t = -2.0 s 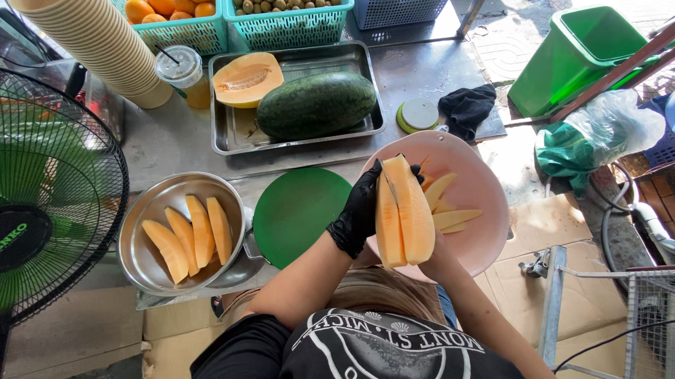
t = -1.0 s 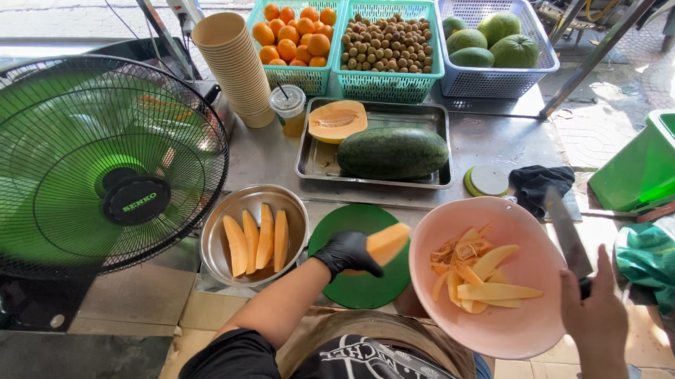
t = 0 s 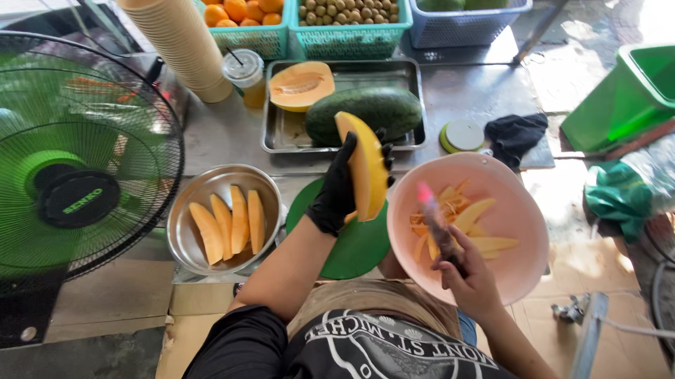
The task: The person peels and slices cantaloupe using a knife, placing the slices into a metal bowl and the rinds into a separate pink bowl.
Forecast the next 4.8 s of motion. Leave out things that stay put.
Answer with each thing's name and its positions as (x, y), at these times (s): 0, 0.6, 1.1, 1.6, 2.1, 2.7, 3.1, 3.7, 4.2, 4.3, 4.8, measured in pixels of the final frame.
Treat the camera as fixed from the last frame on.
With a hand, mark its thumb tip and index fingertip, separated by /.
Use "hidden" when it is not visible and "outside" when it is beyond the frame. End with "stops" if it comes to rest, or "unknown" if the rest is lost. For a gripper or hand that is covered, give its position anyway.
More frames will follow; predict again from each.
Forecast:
kitchen knife with black handle: (441, 232) (405, 244) (400, 232) (403, 230) (416, 226) (408, 235) (422, 220) (433, 208) (450, 198) (455, 194) (525, 184)
cantaloupe slice: (364, 166) (414, 189) (417, 185) (425, 192) (431, 205) (419, 220) (415, 234) (420, 232) (422, 233) (421, 232) (397, 201)
yellow rind strip: hidden hidden hidden hidden hidden hidden hidden hidden (440, 237) (440, 240) (463, 233)
left hand: (352, 139)/(379, 140) (398, 146)/(424, 151) (397, 147)/(425, 150) (413, 156)/(448, 163) (429, 169)/(454, 168) (422, 163)/(443, 160) (436, 174)/(459, 171) (439, 200)/(450, 184) (440, 211)/(454, 204) (443, 207)/(453, 205) (400, 163)/(419, 162)
right hand: (446, 265)/(455, 230) (419, 267)/(439, 220) (420, 258)/(428, 221) (431, 257)/(440, 216) (445, 255)/(458, 208) (442, 262)/(450, 218) (449, 252)/(452, 214) (459, 242)/(464, 204) (470, 231)/(474, 192) (473, 226)/(474, 191) (518, 217)/(543, 179)

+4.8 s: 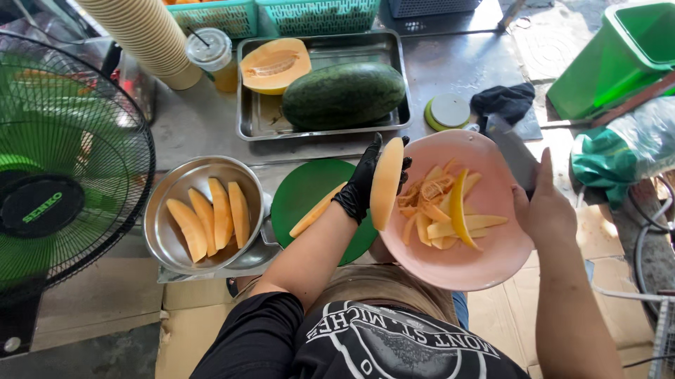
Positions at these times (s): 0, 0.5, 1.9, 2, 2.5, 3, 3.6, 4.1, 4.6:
kitchen knife with black handle: (517, 158) (391, 228) (435, 166) (439, 163) (443, 159) (443, 170) (477, 184) (459, 205) (438, 211)
cantaloupe slice: (386, 183) (390, 181) (417, 215) (417, 213) (400, 213) (202, 203) (197, 217) stops
cantaloupe slice: (316, 211) (316, 211) (316, 211) (316, 211) (316, 211) (316, 211) (316, 211) (317, 203) (354, 159)
left hand: (388, 143)/(408, 140) (388, 138)/(403, 138) (426, 169)/(440, 171) (432, 171)/(446, 180) (421, 179)/(434, 185) (218, 184)/(199, 177) (322, 194)/(300, 169) (315, 214)/(315, 202) (334, 128)/(366, 127)
right hand: (510, 192)/(536, 152) (410, 250)/(413, 211) (452, 196)/(460, 155) (459, 193)/(459, 157) (459, 185)/(451, 160) (455, 210)/(444, 188) (466, 224)/(483, 180) (471, 237)/(488, 195) (447, 241)/(464, 200)

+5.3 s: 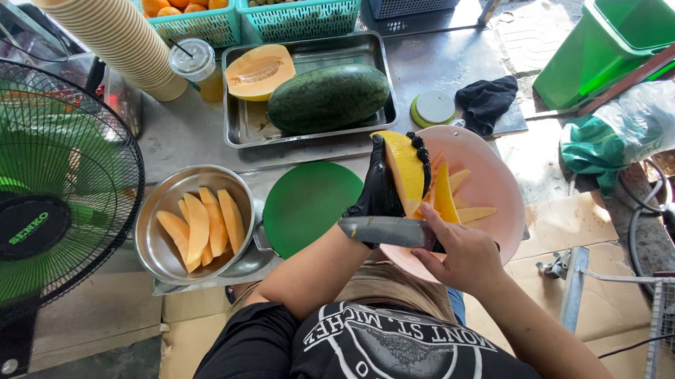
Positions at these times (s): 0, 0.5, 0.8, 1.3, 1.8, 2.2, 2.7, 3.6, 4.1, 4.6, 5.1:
kitchen knife with black handle: (394, 232) (391, 221) (393, 209) (399, 206) (391, 222) (395, 213) (404, 202) (433, 161) (500, 167) (357, 243) (401, 222)
cantaloupe slice: (404, 174) (403, 174) (406, 174) (412, 182) (400, 198) (394, 208) (402, 216) (402, 211) (303, 193) (358, 193) (407, 203)
yellow rind strip: hidden hidden hidden hidden hidden hidden (416, 211) (435, 207) (444, 231) stops
left hand: (377, 135)/(410, 138) (379, 135)/(413, 139) (384, 134)/(420, 137) (402, 145)/(433, 149) (390, 134)/(412, 123) (398, 144)/(422, 136) (414, 185)/(427, 174) (410, 181)/(423, 184) (294, 149)/(322, 143) (351, 155)/(371, 156) (403, 164)/(422, 159)
right hand: (415, 252)/(425, 203) (413, 240)/(417, 199) (419, 234)/(423, 195) (433, 237)/(438, 189) (428, 246)/(440, 190) (432, 244)/(431, 194) (435, 231)/(438, 185) (458, 197)/(457, 156) (496, 203)/(519, 167) (384, 260)/(380, 219) (425, 249)/(430, 202)

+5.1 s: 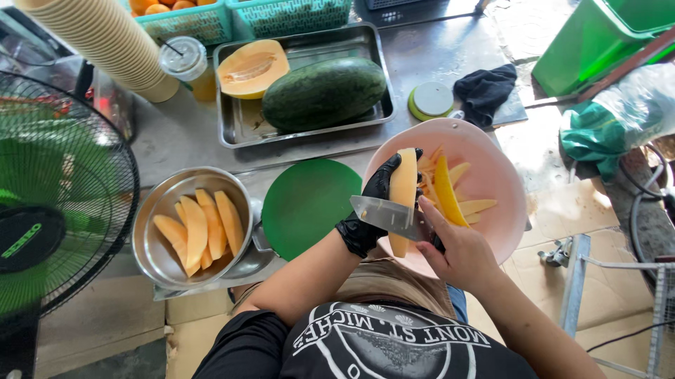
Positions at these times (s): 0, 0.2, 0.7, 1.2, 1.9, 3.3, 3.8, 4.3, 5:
kitchen knife with black handle: (397, 219) (410, 203) (442, 168) (429, 177) (442, 201) (544, 224) hidden hidden (406, 165)
cantaloupe slice: (402, 200) (413, 204) (422, 219) (340, 218) (194, 227) stops
cantaloupe half: (253, 68) (253, 68) (253, 68) (253, 68) (253, 68) (253, 68) (224, 51) (213, 38) (303, 211)
left hand: (397, 159)/(417, 154) (410, 159)/(430, 170) (432, 181)/(445, 191) (347, 186)/(360, 192) (270, 175)/(245, 157) (244, 92)/(244, 100) (244, 73)/(256, 73) (239, 79)/(247, 76) (309, 219)/(309, 193)
right hand: (421, 246)/(426, 197) (432, 231)/(441, 184) (465, 199)/(458, 170) (454, 208)/(434, 191) (471, 226)/(458, 170) (504, 241)/(538, 221) unknown

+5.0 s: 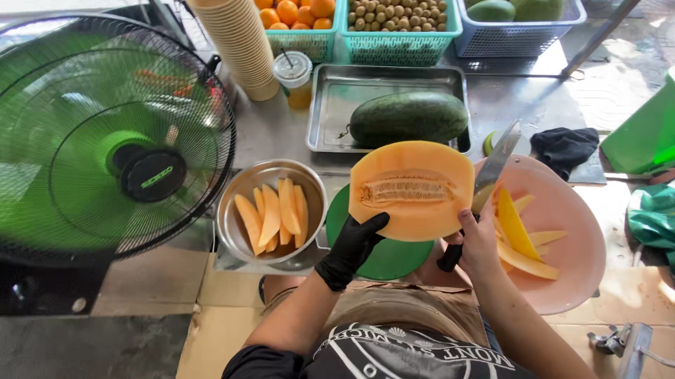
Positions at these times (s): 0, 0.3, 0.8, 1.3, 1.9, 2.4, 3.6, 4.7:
kitchen knife with black handle: (483, 184) (476, 188) (574, 193) (569, 188) (564, 204) (544, 205) (493, 228) (491, 230)
cantaloupe half: (411, 191) (416, 224) (513, 235) (516, 192) (529, 185) (526, 183) (482, 190) (482, 183)
left hand: (379, 216)/(381, 194) (330, 222)/(363, 208) (454, 211)/(462, 214) (475, 211)/(485, 167) (497, 204)/(500, 159) (496, 209)/(492, 163) (466, 196)/(465, 168) (464, 183)/(462, 160)
right hand: (462, 208)/(471, 191) (462, 204)/(460, 196) (514, 192)/(519, 142) (577, 191)/(574, 175) (565, 237)/(572, 229) (555, 239)/(568, 247) (502, 254)/(500, 253) (503, 261)/(503, 260)

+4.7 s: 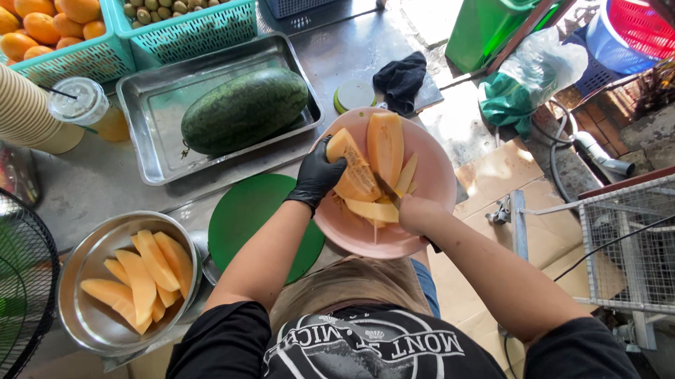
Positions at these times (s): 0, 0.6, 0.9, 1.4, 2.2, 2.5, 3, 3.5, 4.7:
kitchen knife with black handle: (390, 192) (387, 195) (389, 197) (417, 171) (388, 179) (387, 182) (377, 203) (404, 207) (410, 175)
cantaloupe half: (353, 166) (361, 165) (358, 168) (368, 177) (376, 174) (378, 175) (352, 169) (296, 153) (345, 181)
left hand: (349, 160)/(338, 136) (364, 174)/(350, 147) (357, 167)/(349, 134) (361, 181)/(359, 154) (359, 185)/(353, 167) (361, 187)/(354, 163) (356, 173)/(346, 147) (253, 149)/(292, 135) (315, 148)/(350, 146)
right hand: (410, 217)/(410, 215) (403, 218)/(404, 216) (405, 219)/(406, 219) (430, 198)/(441, 201) (407, 196)/(417, 195) (391, 200)/(391, 200) (389, 215)/(391, 215) (409, 215)/(408, 205) (387, 215)/(401, 177)

